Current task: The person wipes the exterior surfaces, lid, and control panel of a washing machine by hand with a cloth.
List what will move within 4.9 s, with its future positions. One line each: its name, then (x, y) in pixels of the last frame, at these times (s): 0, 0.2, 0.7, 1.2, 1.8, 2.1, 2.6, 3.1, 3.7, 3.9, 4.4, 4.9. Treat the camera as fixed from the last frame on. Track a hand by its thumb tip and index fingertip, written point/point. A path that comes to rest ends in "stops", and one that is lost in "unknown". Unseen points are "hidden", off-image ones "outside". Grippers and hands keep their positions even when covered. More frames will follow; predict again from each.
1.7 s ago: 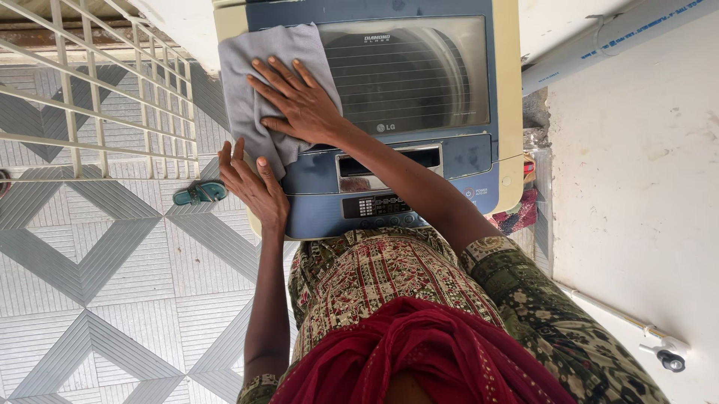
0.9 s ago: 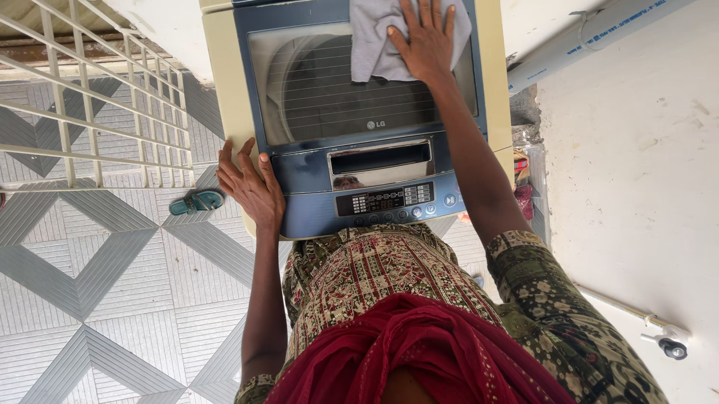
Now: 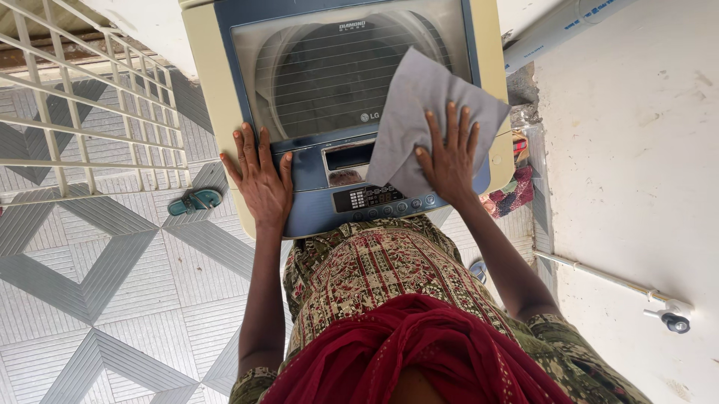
grey cloth: (435, 123) (384, 137) (306, 161) (260, 72) outside (250, 29) (279, 121) (299, 161) (272, 98) (261, 67) (246, 5) (255, 26)
left hand: (288, 152)/(263, 130) (291, 156)/(270, 132) (351, 175)/(328, 135) (300, 75)/(266, 40) outside (282, 19)/outside (303, 131)/(274, 103) (330, 182)/(305, 152) (300, 100)/(263, 70) (288, 69)/(248, 39) (277, 3)/outside (289, 25)/outside
right hand: (420, 144)/(434, 110) (370, 158)/(377, 121) (351, 162)/(345, 141) (440, 117)/(445, 97) (438, 115)/(444, 94) (439, 116)/(445, 95) (443, 109)/(448, 90) (445, 107)/(449, 89) (442, 110)/(449, 90) stops

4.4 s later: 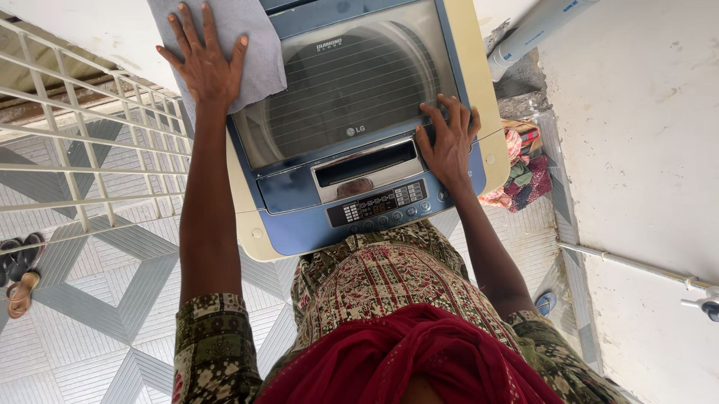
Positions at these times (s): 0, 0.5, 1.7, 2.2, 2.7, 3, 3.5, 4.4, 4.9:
grey cloth: (217, 45) (228, 64) (326, 188) (411, 171) (434, 152) (428, 127) (427, 31) (221, 27) (215, 30)
left hand: (246, 39)/(203, 7) (260, 58)/(220, 27) (368, 189)/(332, 167) (431, 180)/(417, 158) (274, 186)/(264, 176) (266, 186)/(246, 179) (251, 155)/(235, 146) (252, 148)/(220, 135) (251, 149)/(220, 136)
right hand: (418, 128)/(424, 106) (419, 127)/(425, 105) (437, 163)/(435, 142) (430, 196)/(420, 164) (436, 177)/(440, 143) (414, 155)/(420, 117) (411, 43)/(422, 7) (210, 57)/(199, 17) (204, 70)/(186, 26)

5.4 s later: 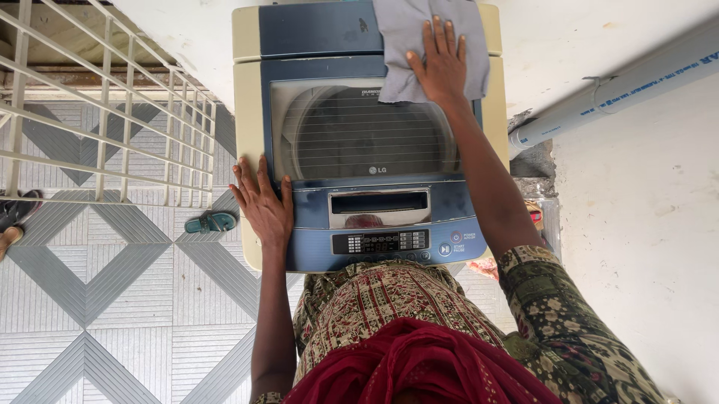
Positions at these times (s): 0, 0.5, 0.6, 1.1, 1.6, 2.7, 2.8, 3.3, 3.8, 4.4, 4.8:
grey cloth: (433, 47) (409, 99) (386, 104) (307, 117) (303, 184) (292, 135) (293, 148) (302, 196) (289, 120) (297, 175) (303, 205)
left hand: (286, 176)/(261, 159) (286, 176)/(262, 158) (286, 176)/(262, 159) (286, 180)/(263, 162) (314, 189)/(288, 163) (309, 139)/(279, 107) (311, 152)/(282, 122) (317, 197)/(295, 170) (303, 121)/(277, 93) (310, 177)/(289, 151) (320, 209)/(297, 181)
right hand: (408, 55)/(426, 24) (387, 115)/(400, 84) (366, 121)/(376, 90) (293, 153)/(291, 117) (298, 226)/(289, 187) (382, 173)/(388, 149) stops

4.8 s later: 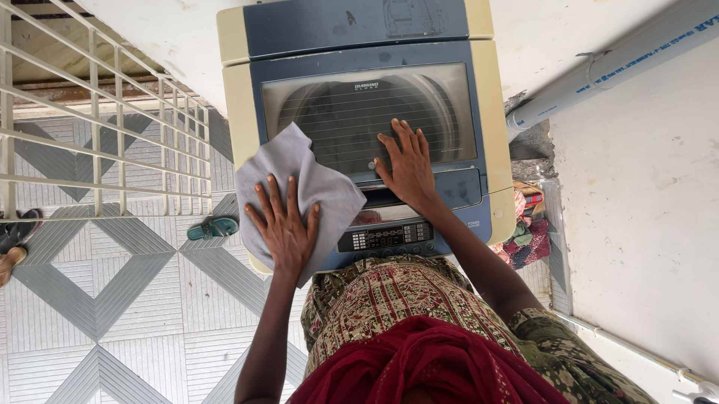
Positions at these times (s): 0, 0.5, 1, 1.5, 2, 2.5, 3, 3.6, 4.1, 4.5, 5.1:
grey cloth: (298, 202) (277, 116) (260, 57) (283, 46) (392, 34) (371, 31) (324, 31) (462, 31) (408, 51) (314, 76) (337, 99)
left hand: (315, 204)/(290, 178) (289, 115)/(254, 92) (271, 42)/(234, 20) (310, 27)/(279, 3) (408, 28)/outside (279, 45)/(255, 31) (275, 45)/(256, 32) (268, 45)/(250, 36) (256, 42)/(240, 31) (236, 46)/(228, 34) (240, 48)/(241, 42)
right hand: (377, 161)/(381, 136) (376, 160)/(382, 136) (375, 157)/(379, 135) (372, 155)/(377, 134) (372, 144)/(381, 127) (337, 38)/outside (303, 30)/outside (444, 14)/outside (384, 42)/(400, 12) (296, 85)/(294, 51) (316, 123)/(310, 87)

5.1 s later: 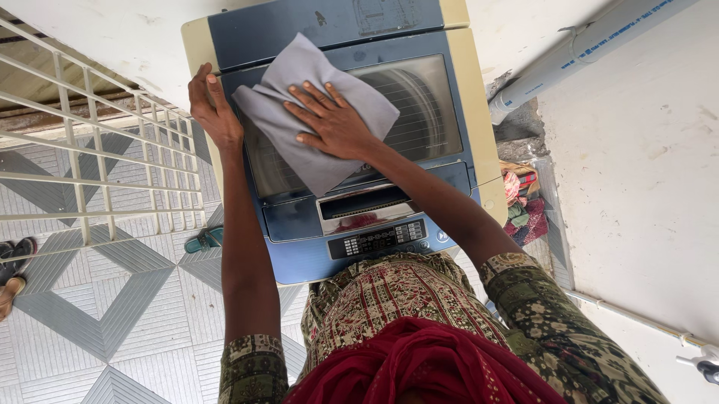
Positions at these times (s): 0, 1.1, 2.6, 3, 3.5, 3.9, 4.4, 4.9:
grey cloth: (316, 114) (344, 148) (460, 193) (451, 138) (437, 98) (454, 156) (415, 208) (302, 223)
left hand: (208, 77)/(209, 68) (244, 151)/(239, 130) (283, 174)/(256, 164) (285, 177)/(262, 167) (278, 180)/(263, 168) (282, 176)/(261, 163) (281, 181)/(261, 162) (299, 258)/(286, 227)
right hand: (296, 142)/(286, 106) (319, 180)/(317, 140) (444, 218)/(454, 180) (435, 151)/(448, 116) (431, 100)/(436, 72) (447, 166)/(454, 137) (386, 221)/(398, 190) (284, 254)/(283, 217)

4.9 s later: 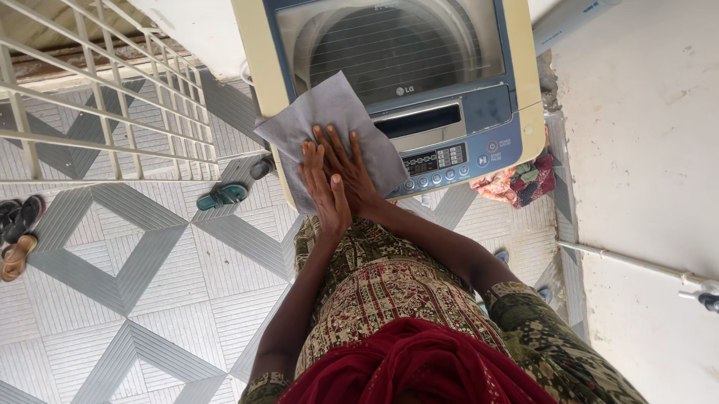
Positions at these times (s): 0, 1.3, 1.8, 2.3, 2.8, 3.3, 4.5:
grey cloth: (331, 144) outside outside outside outside (287, 150) (445, 57)
left hand: (332, 173)/(316, 145) outside outside outside (277, 2)/outside (311, 155)/(279, 134) (386, 98)/(386, 87)
right hand: (311, 180)/(310, 140) (447, 98)/(466, 66) (445, 92)/(465, 60) (447, 91)/(466, 60) (446, 100)/(463, 69) (423, 52)/(433, 21) (432, 67)/(434, 31)

